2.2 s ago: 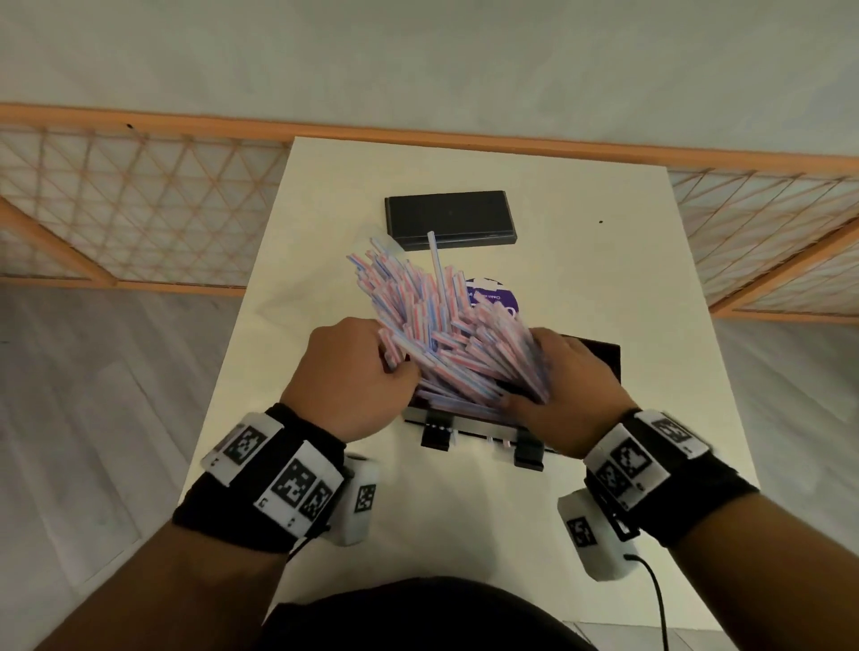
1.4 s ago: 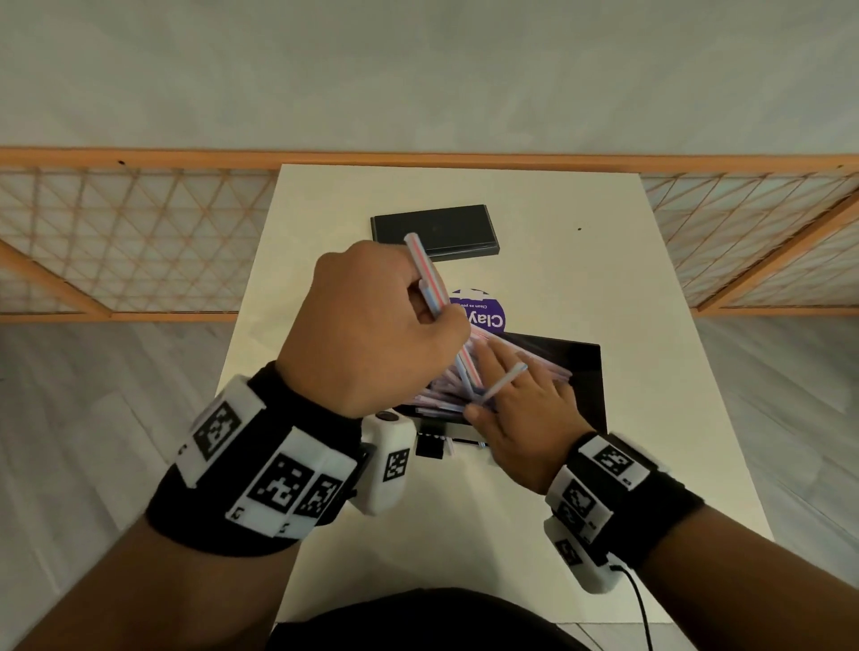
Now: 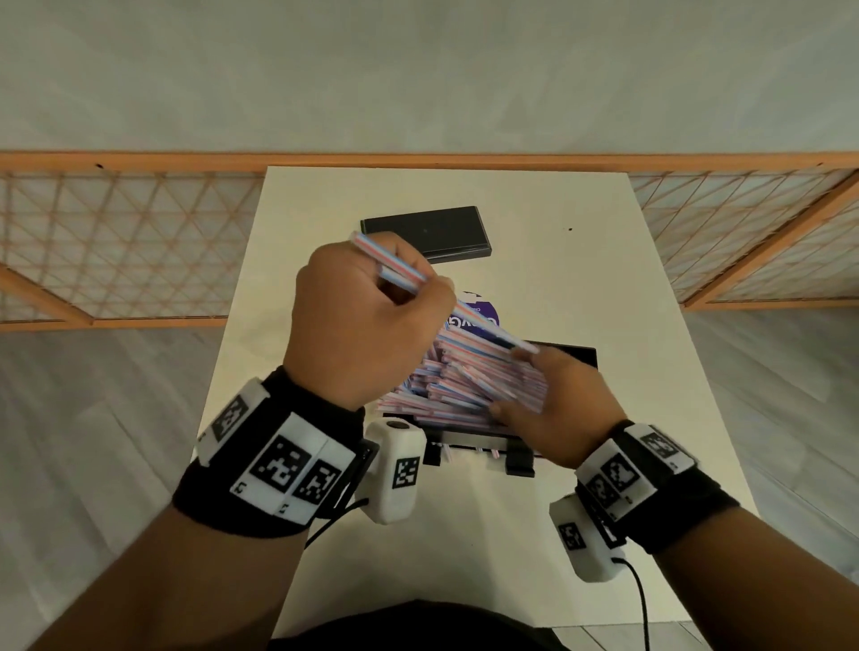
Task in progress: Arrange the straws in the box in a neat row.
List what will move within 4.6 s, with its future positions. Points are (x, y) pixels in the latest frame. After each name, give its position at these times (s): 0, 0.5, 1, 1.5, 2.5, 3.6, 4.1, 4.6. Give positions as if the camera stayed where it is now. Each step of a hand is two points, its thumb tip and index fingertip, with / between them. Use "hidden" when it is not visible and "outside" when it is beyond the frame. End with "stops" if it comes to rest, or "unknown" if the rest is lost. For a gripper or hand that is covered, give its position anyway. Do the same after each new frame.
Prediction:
pile of pink and blue striped straws: (463, 378) (466, 388) (443, 359) (433, 348) (433, 328) (443, 355) (440, 354) (437, 349)
few striped straws: (443, 293) (474, 328) hidden hidden hidden hidden hidden hidden
left hand: (436, 272)/(433, 293) (495, 281)/(477, 300) (351, 249)/(330, 233) (444, 348)/(414, 283) (453, 325)/(437, 277) (415, 323)/(378, 318) (410, 338)/(376, 322) (419, 333)/(385, 327)
right hand: (493, 403)/(506, 359) (490, 347)/(528, 378) (475, 402)/(510, 365) (449, 418)/(484, 359) (439, 402)/(464, 338) (479, 453)/(510, 418) (477, 455)/(502, 407) (461, 455)/(484, 388)

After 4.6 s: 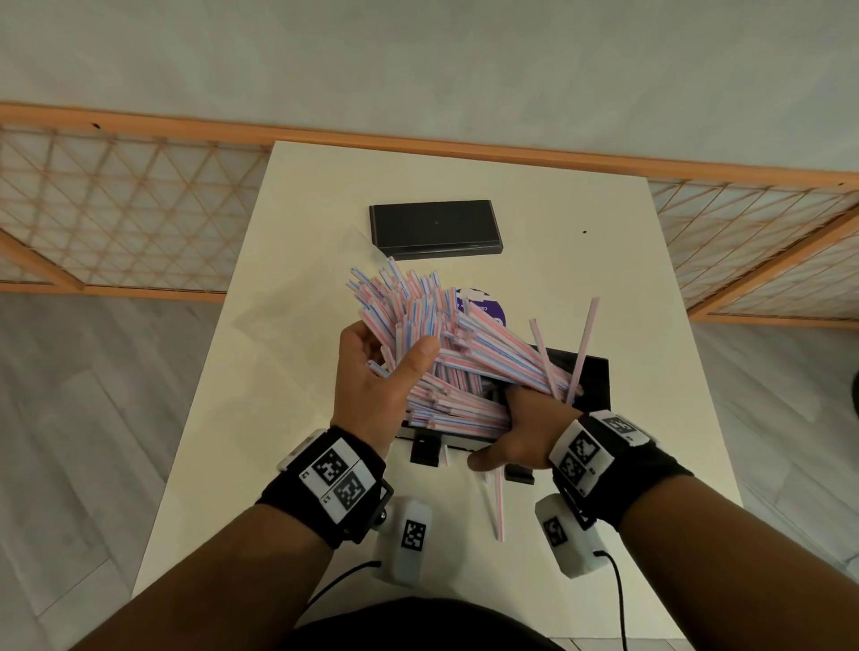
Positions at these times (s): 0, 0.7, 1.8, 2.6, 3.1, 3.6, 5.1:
single pink striped straw: (582, 352) (582, 352) (598, 361) hidden hidden hidden hidden
left hand: (432, 337)/(393, 324) (431, 337)/(397, 322) (403, 337)/(388, 316) (456, 353)/(449, 292) (469, 338)/(458, 300) (401, 334)/(389, 315) (445, 351)/(419, 325)
right hand: (464, 464)/(488, 392) (454, 461)/(480, 418) (565, 369)/(600, 372) (446, 449)/(477, 354) (436, 414)/(467, 358) (469, 448)/(502, 427) (457, 472)/(451, 397)

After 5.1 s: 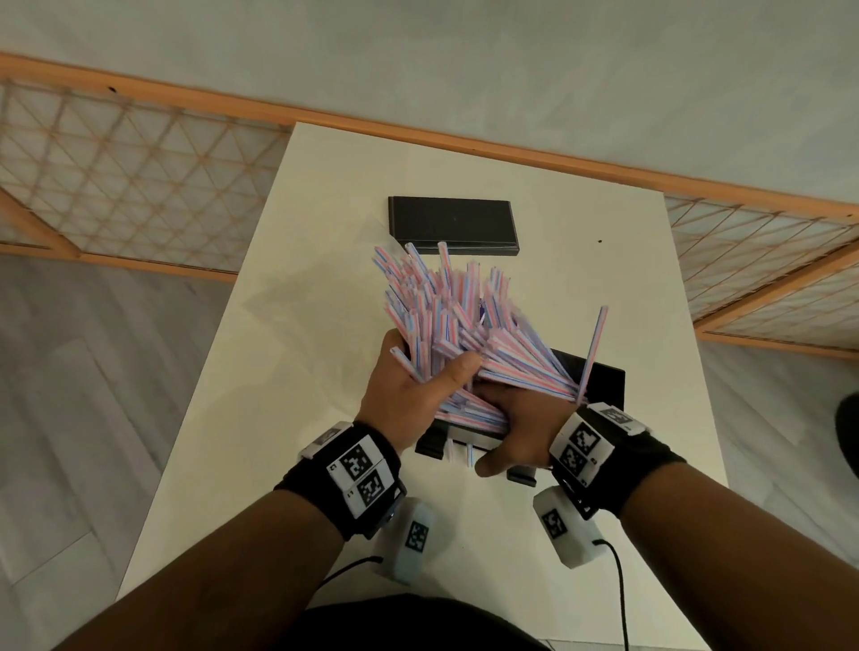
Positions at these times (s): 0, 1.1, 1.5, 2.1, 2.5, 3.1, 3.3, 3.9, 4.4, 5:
single pink striped straw: (592, 356) (572, 363) hidden hidden hidden hidden hidden hidden hidden hidden
left hand: (470, 350)/(440, 321) (465, 341)/(445, 313) (462, 345)/(433, 313) (468, 356)/(437, 320) (465, 357)/(440, 332) (466, 355)/(436, 323) (467, 358)/(438, 331) (459, 358)/(429, 338) (456, 354)/(427, 373) (445, 337)/(422, 373)
right hand: (469, 471)/(463, 396) (546, 403)/(577, 405) (519, 399)/(535, 407) (487, 454)/(499, 433) (452, 448)/(482, 421) (447, 454)/(457, 400) (437, 454)/(457, 383) (436, 439)/(452, 360) (522, 442)/(535, 416) (476, 451)/(492, 407)

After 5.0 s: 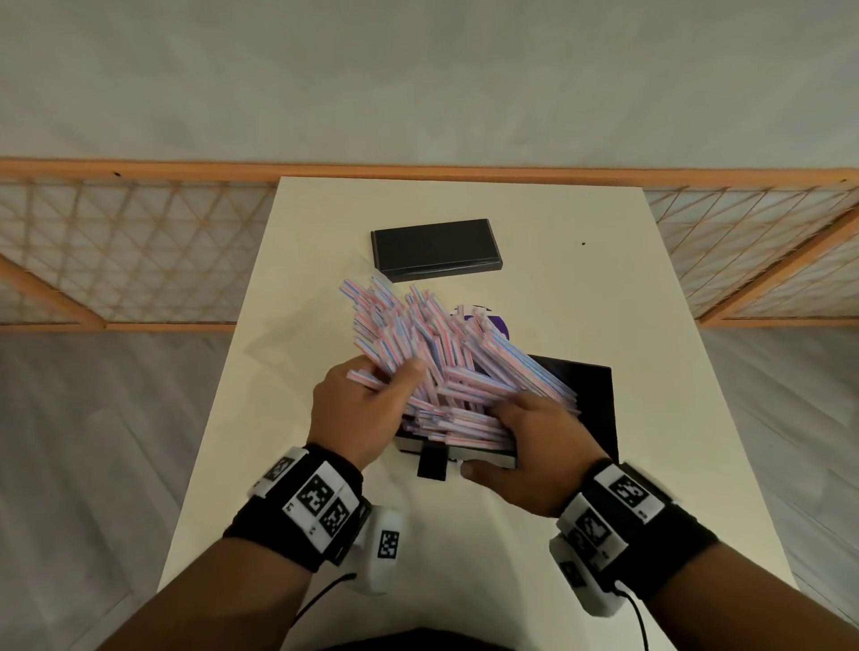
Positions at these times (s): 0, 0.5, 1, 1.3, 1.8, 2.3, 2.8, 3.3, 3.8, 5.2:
pile of pink and blue striped straws: (446, 365) (425, 358) (418, 357) (417, 353) (427, 371) (428, 359) (420, 349) (416, 345) (415, 351) (442, 358)
left hand: (418, 357)/(401, 395) (427, 349)/(415, 328) (435, 357)/(412, 332) (444, 366)/(427, 346) (433, 364)/(423, 352) (388, 359)/(381, 341) (424, 337)/(404, 338) (434, 343)/(405, 328) (439, 357)/(398, 333) (412, 349)/(412, 353)
right hand: (463, 467)/(481, 422) (438, 464)/(462, 415) (435, 480)/(438, 414) (408, 464)/(437, 391) (471, 468)/(473, 419) (446, 463)/(469, 429) (452, 477)/(454, 420) (440, 482)/(437, 402) (441, 478)/(434, 411) (460, 427)/(512, 349)

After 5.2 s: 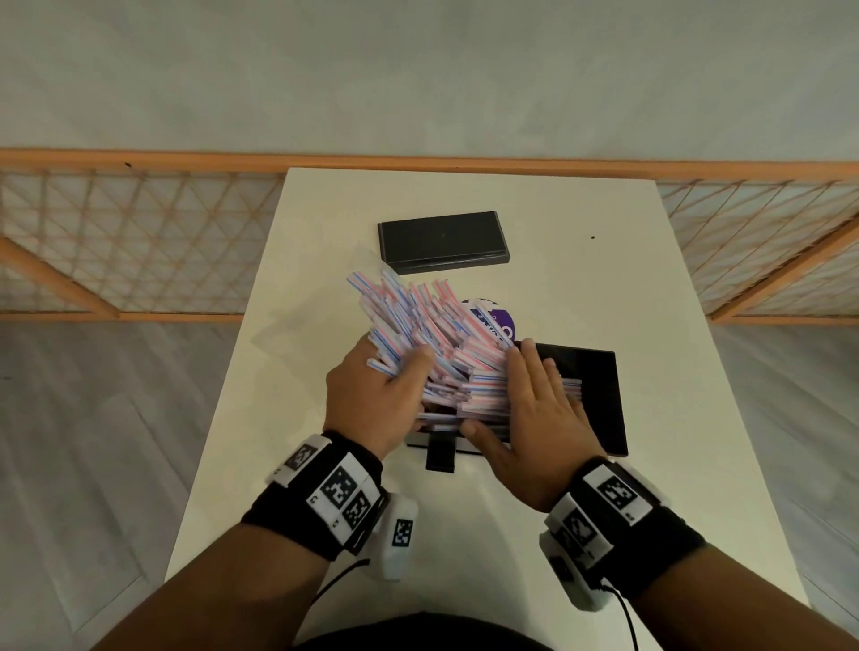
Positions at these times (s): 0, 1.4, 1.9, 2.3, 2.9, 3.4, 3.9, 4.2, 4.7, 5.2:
pile of pink and blue striped straws: (446, 349) (467, 371) (494, 403) (494, 403) (494, 403) (455, 357) (454, 342) (452, 327) (437, 349) (428, 346)
small handful of striped straws: hidden (428, 296) (470, 252) (482, 260) (500, 355) hidden hidden hidden hidden hidden
left hand: (416, 341)/(416, 345) (446, 305)/(429, 318) (502, 271)/(461, 306) (527, 250)/(499, 277) (547, 292)/(533, 340) (416, 332)/(370, 301) (490, 363)/(474, 331) (483, 337)/(476, 304) (386, 295)/(404, 298) (380, 291)/(395, 307)
right hand: (463, 418)/(517, 342) (446, 418)/(511, 334) (437, 390)/(487, 287) (498, 323)/(503, 336) (476, 356)/(491, 374) (476, 435)/(524, 350) (439, 424)/(479, 338) (440, 398)/(480, 335) (481, 443)/(495, 399) (455, 426)/(469, 381)

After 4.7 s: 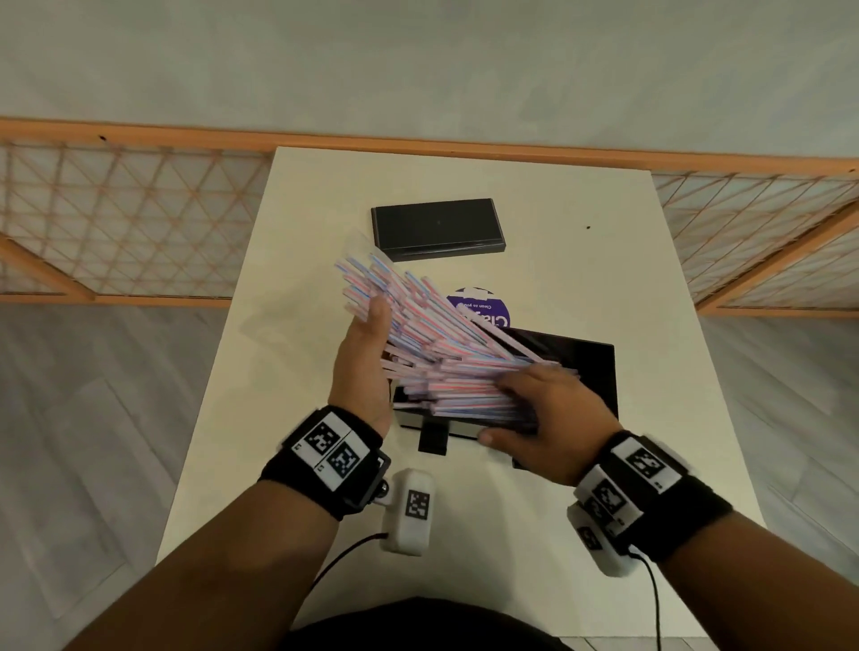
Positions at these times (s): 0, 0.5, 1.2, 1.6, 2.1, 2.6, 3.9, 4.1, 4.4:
pile of pink and blue striped straws: (443, 344) (433, 340) (432, 339) (431, 336) (431, 334) (436, 339) (446, 336) (454, 341) (456, 355)
left hand: (389, 286)/(403, 288) (382, 282)/(393, 297) (402, 288)/(399, 294) (394, 304)/(399, 310) (388, 299)/(399, 298) (420, 311)/(417, 309) (393, 353)/(378, 367) (387, 309)/(375, 321) (423, 244)/(413, 260)
right hand: (481, 436)/(494, 391) (455, 419)/(467, 373) (423, 432)/(440, 384) (413, 429)/(420, 373) (401, 433)/(415, 359) (413, 421)/(460, 372) (441, 424)/(461, 375) (438, 419)/(456, 366) (463, 342)/(469, 315)

